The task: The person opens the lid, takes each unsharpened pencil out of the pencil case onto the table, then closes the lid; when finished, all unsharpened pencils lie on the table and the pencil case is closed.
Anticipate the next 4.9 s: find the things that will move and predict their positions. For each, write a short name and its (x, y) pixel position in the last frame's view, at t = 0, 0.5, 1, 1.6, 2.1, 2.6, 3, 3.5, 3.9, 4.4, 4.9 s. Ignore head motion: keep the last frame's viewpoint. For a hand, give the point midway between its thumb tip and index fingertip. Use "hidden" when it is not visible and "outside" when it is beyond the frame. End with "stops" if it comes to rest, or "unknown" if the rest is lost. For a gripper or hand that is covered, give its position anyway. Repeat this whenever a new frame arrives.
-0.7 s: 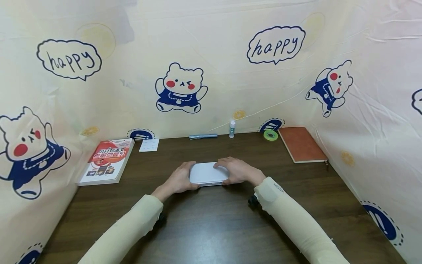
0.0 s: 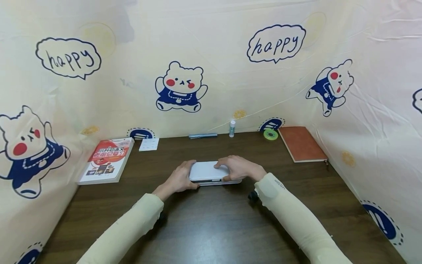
white pencil case with hinged lid: (215, 173) (214, 173) (215, 173) (214, 170) (214, 167) (210, 167) (209, 167) stops
yellow pencil: hidden hidden hidden (210, 172) (210, 172) (210, 172) (207, 169) (205, 173) (205, 171) (224, 162) (251, 158)
left hand: (190, 173) (189, 171) (185, 171) (188, 171) (186, 168) (183, 167) stops
right hand: (211, 174) (212, 170) (216, 161) (225, 151) (232, 156) (222, 169) (220, 170) (218, 171) (219, 169) (235, 160) (259, 158)

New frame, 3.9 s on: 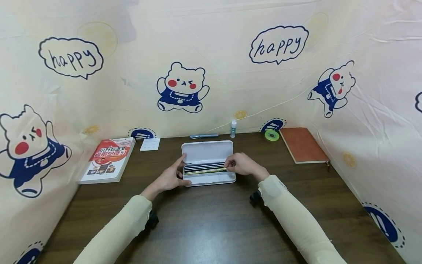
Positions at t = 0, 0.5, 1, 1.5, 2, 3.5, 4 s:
yellow pencil: (206, 172) (225, 163) (252, 159) (257, 163) (256, 164) (260, 165) (260, 165)
right hand: (220, 169) (236, 161) (260, 159) (266, 163) (265, 163) (219, 171) (218, 171)

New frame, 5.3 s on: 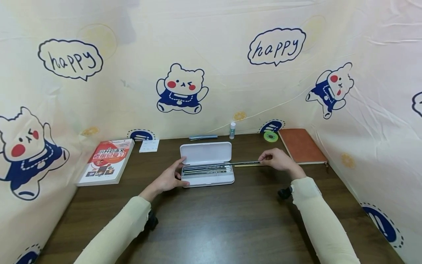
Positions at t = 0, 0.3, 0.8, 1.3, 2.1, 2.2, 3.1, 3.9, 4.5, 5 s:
dark pencil: (244, 163) (253, 165) (256, 167) (256, 167) hidden hidden (258, 167) stops
dark pencil: hidden hidden hidden hidden hidden hidden (205, 172) (204, 173) (206, 172) (225, 163)
right hand: (253, 162) (262, 165) (265, 167) (263, 165) (231, 164) (227, 166) (219, 173) (218, 173) (220, 170) (236, 163)

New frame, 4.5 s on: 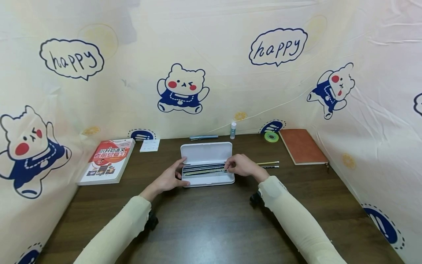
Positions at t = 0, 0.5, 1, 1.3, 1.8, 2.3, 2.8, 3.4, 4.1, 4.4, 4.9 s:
dark pencil: (207, 172) (226, 164) (252, 164) (257, 169) (256, 169) (261, 171) stops
right hand: (220, 170) (237, 163) (260, 164) (266, 168) (265, 169) (254, 163) (229, 166) (221, 168) (218, 172) (218, 173) (220, 170)

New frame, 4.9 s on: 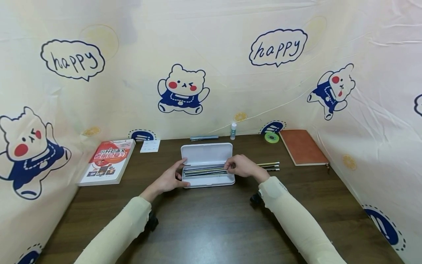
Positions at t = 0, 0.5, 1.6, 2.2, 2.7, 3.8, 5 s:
dark pencil: (207, 172) (230, 166) (258, 172) stops
right hand: (220, 171) (240, 164) (268, 172) (262, 168) (238, 167) (219, 174) (218, 173)

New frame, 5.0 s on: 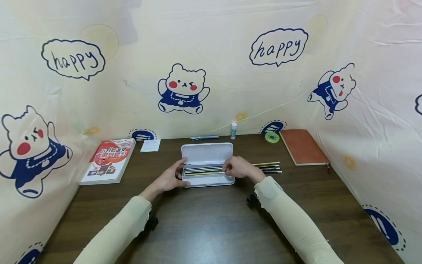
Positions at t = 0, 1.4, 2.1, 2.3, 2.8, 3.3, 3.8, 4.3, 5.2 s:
yellow pencil: (205, 174) (254, 168) (258, 175) (259, 175) (266, 174) stops
right hand: (219, 173) (264, 168) (269, 174) (269, 174) (256, 167) (231, 167) (221, 174) (219, 174) (223, 170)

